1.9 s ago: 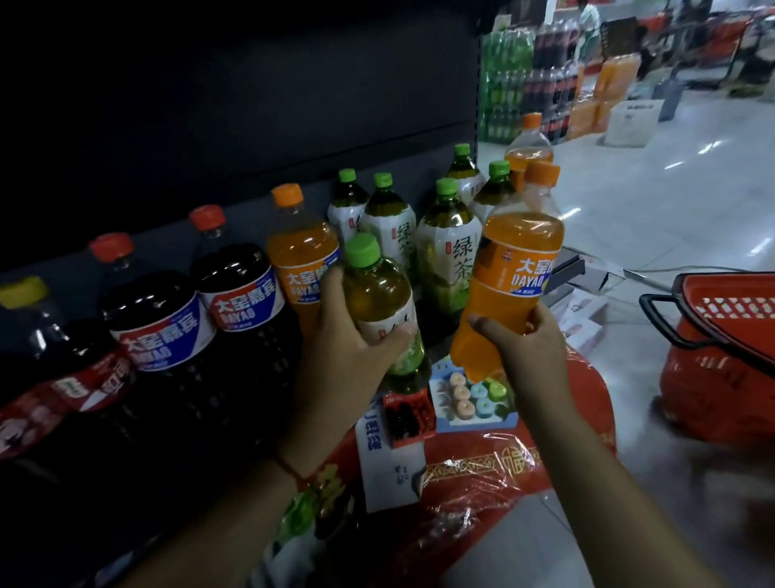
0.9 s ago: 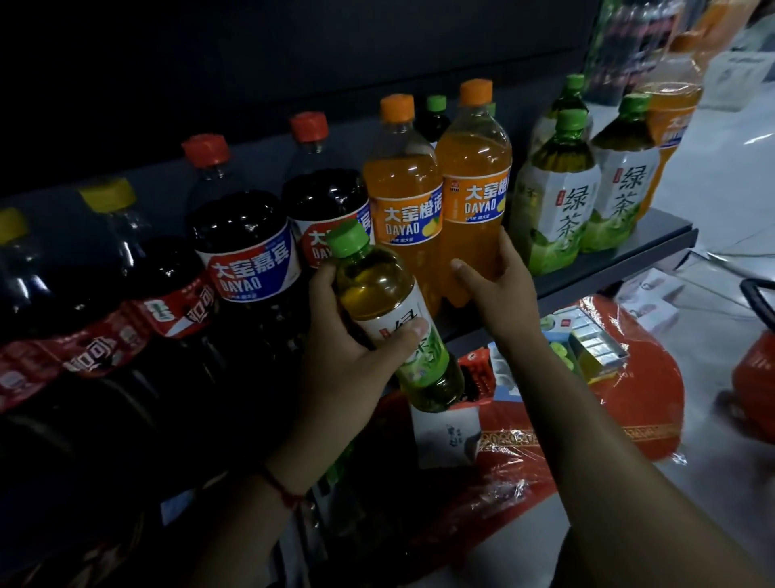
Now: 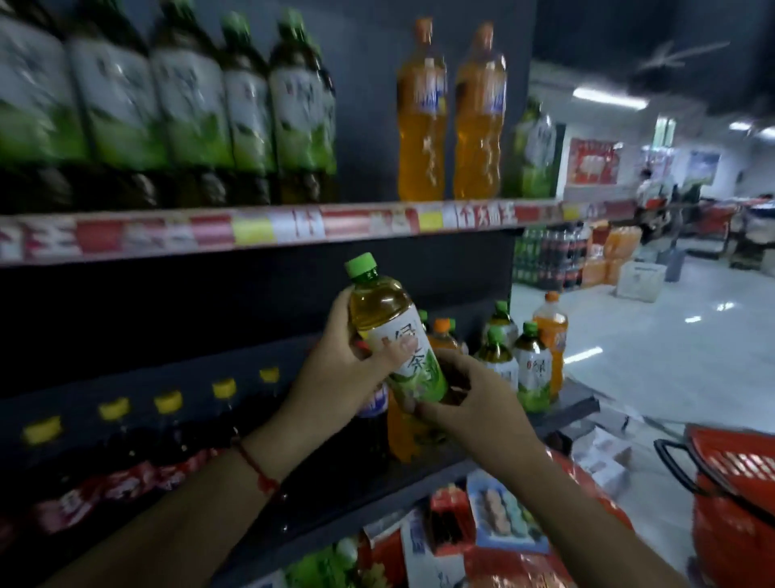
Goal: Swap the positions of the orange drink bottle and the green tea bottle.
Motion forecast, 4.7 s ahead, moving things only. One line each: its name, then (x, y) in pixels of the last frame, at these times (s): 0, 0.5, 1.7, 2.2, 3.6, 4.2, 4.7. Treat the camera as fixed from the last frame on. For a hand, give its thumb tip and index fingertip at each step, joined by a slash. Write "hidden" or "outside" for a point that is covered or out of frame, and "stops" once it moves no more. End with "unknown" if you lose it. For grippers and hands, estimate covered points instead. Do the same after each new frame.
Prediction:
slim green tea bottle: (397, 333) (316, 94) (347, 120) stops
orange soda bottle: (421, 112) (421, 112) (418, 113) (428, 104) (581, 398) (577, 391) (525, 366)
wide green tea bottle: (496, 364) (496, 364) (496, 364) (496, 364) (500, 374) (502, 390) (462, 413)
left hand: (411, 343)/(389, 295) (334, 80)/outside (378, 137)/(363, 50) (385, 135)/(363, 64) (525, 380)/(486, 340) (524, 390)/(490, 354) (487, 420)/(458, 383)
right hand: (403, 404)/(419, 352) (308, 155)/(327, 115) (394, 135)/(438, 118) (404, 140)/(445, 125) (550, 428)/(576, 412) (548, 420)/(575, 404) (502, 396)/(521, 380)

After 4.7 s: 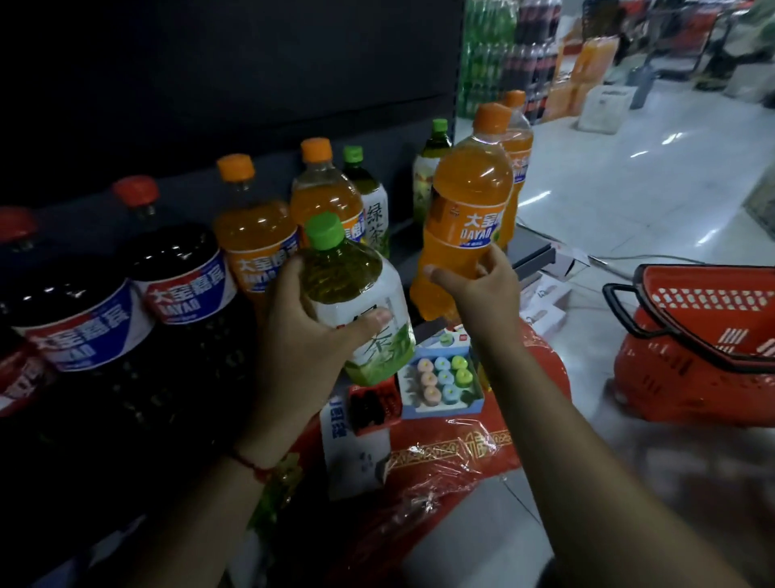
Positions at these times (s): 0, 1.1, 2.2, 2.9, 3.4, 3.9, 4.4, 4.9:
orange soda bottle: (464, 216) (394, 222) stops
wide green tea bottle: (357, 303) (331, 277) outside outside stops
left hand: (391, 315)/(342, 257) (358, 283)/(281, 205) unknown
right hand: (426, 268)/(458, 239) (320, 402)/(390, 242) outside unknown

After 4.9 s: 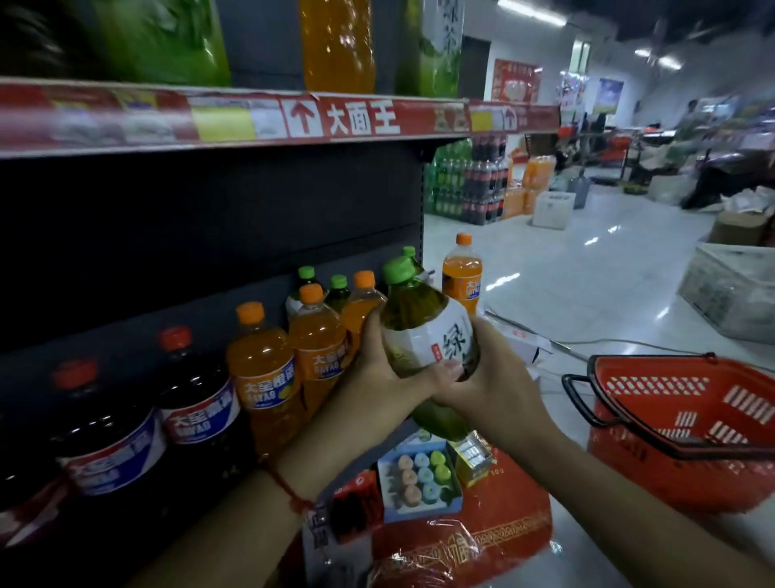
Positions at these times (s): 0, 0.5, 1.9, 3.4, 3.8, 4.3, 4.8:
wide green tea bottle: (430, 346) (263, 153) outside stops
wide green tea bottle: (339, 295) (339, 295) (339, 295) (386, 324) (440, 325) (546, 188) outside
left hand: (454, 370)/(408, 298) (236, 94)/(166, 21) (221, 241)/(204, 160) (398, 336)/(370, 262) (398, 339)/(360, 271) (574, 212)/(487, 177) outside
right hand: (417, 379)/(436, 326) (304, 264)/(313, 166) (249, 201)/(244, 99) (372, 315)/(372, 296) (429, 312)/(426, 298) (561, 118)/(505, 177) outside

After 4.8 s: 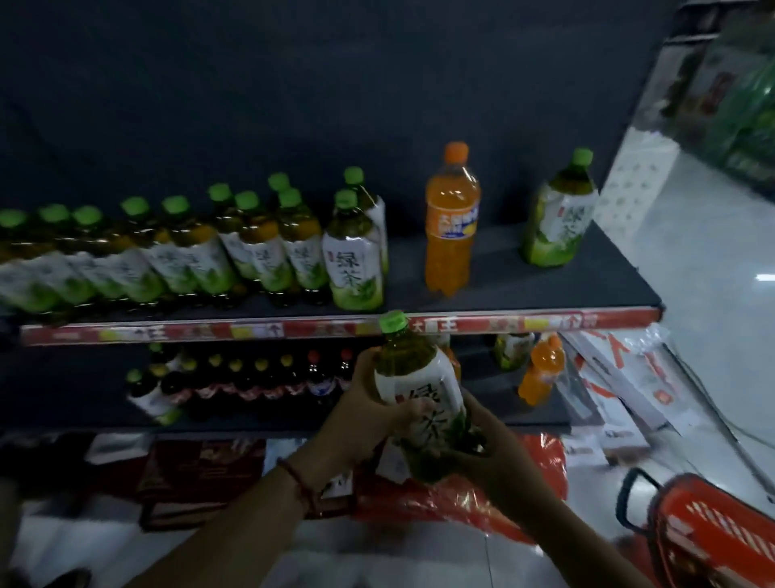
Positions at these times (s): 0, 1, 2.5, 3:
wide green tea bottle: (419, 394) (418, 267) (405, 233) (405, 233)
orange soda bottle: (452, 221) (452, 221) (451, 291) (463, 392)
left hand: (420, 411)/(400, 358) (412, 279)/(388, 220) (464, 299)/(441, 255) (481, 377)/(453, 360)
right hand: (438, 461)/(436, 400) (410, 302)/(423, 266) (442, 320)/(450, 266) (457, 458)/(499, 406)

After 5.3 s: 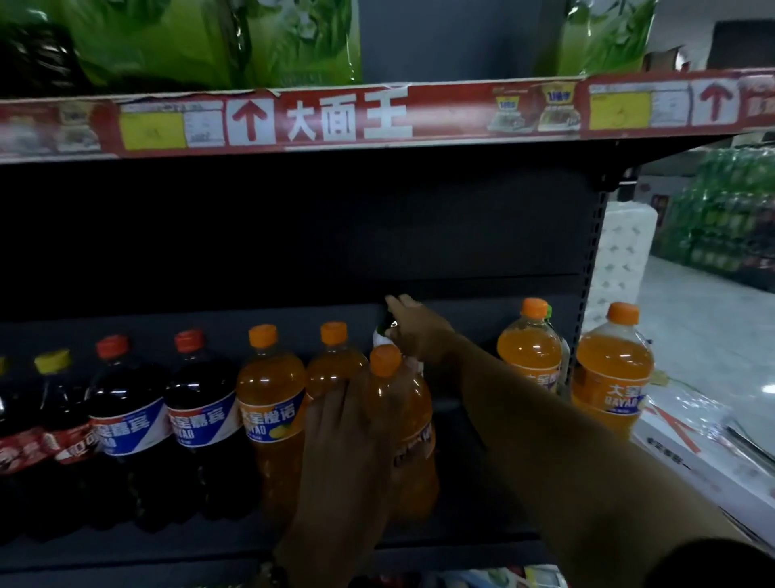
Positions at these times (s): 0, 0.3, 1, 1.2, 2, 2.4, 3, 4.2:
wide green tea bottle: (397, 343) (398, 346) (472, 399) (502, 431) outside (592, 401) outside (356, 60)
right hand: (387, 328)/(390, 294) (391, 327)/(396, 309) (452, 340)/(486, 335) (492, 357)/(516, 350) (508, 541)/(507, 471) unknown

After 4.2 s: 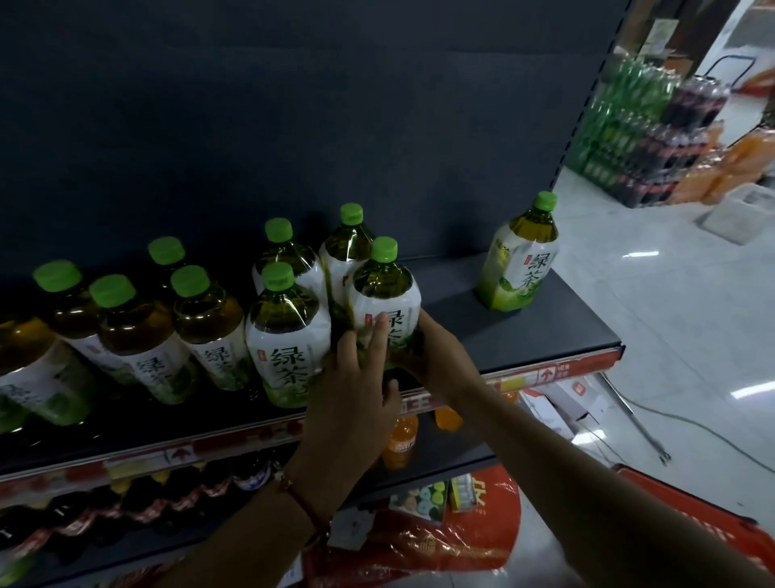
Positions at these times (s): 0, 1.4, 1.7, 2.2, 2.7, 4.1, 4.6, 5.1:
orange soda bottle: (448, 416) (448, 416) (448, 416) (463, 411) (456, 425) (432, 426) (433, 419) (433, 419)
wide green tea bottle: (384, 309) (353, 301) stops
wide green tea bottle: (470, 375) (470, 375) (470, 375) (470, 375) (470, 375) (462, 432) (471, 465) (522, 523)
left hand: (397, 384)/(378, 310) (525, 481)/(508, 433) (482, 450)/(476, 413) (479, 411)/(474, 378) (466, 422)/(469, 395) (438, 421)/(438, 394) (478, 488)/(467, 451) (549, 550)/(510, 482)
right hand: (379, 353)/(387, 318) (561, 487)/(553, 431) (514, 453)/(515, 412) (499, 415)/(516, 384) (480, 412)/(482, 386) (460, 412)/(459, 398) (473, 450)/(465, 435) (521, 494)/(506, 458)

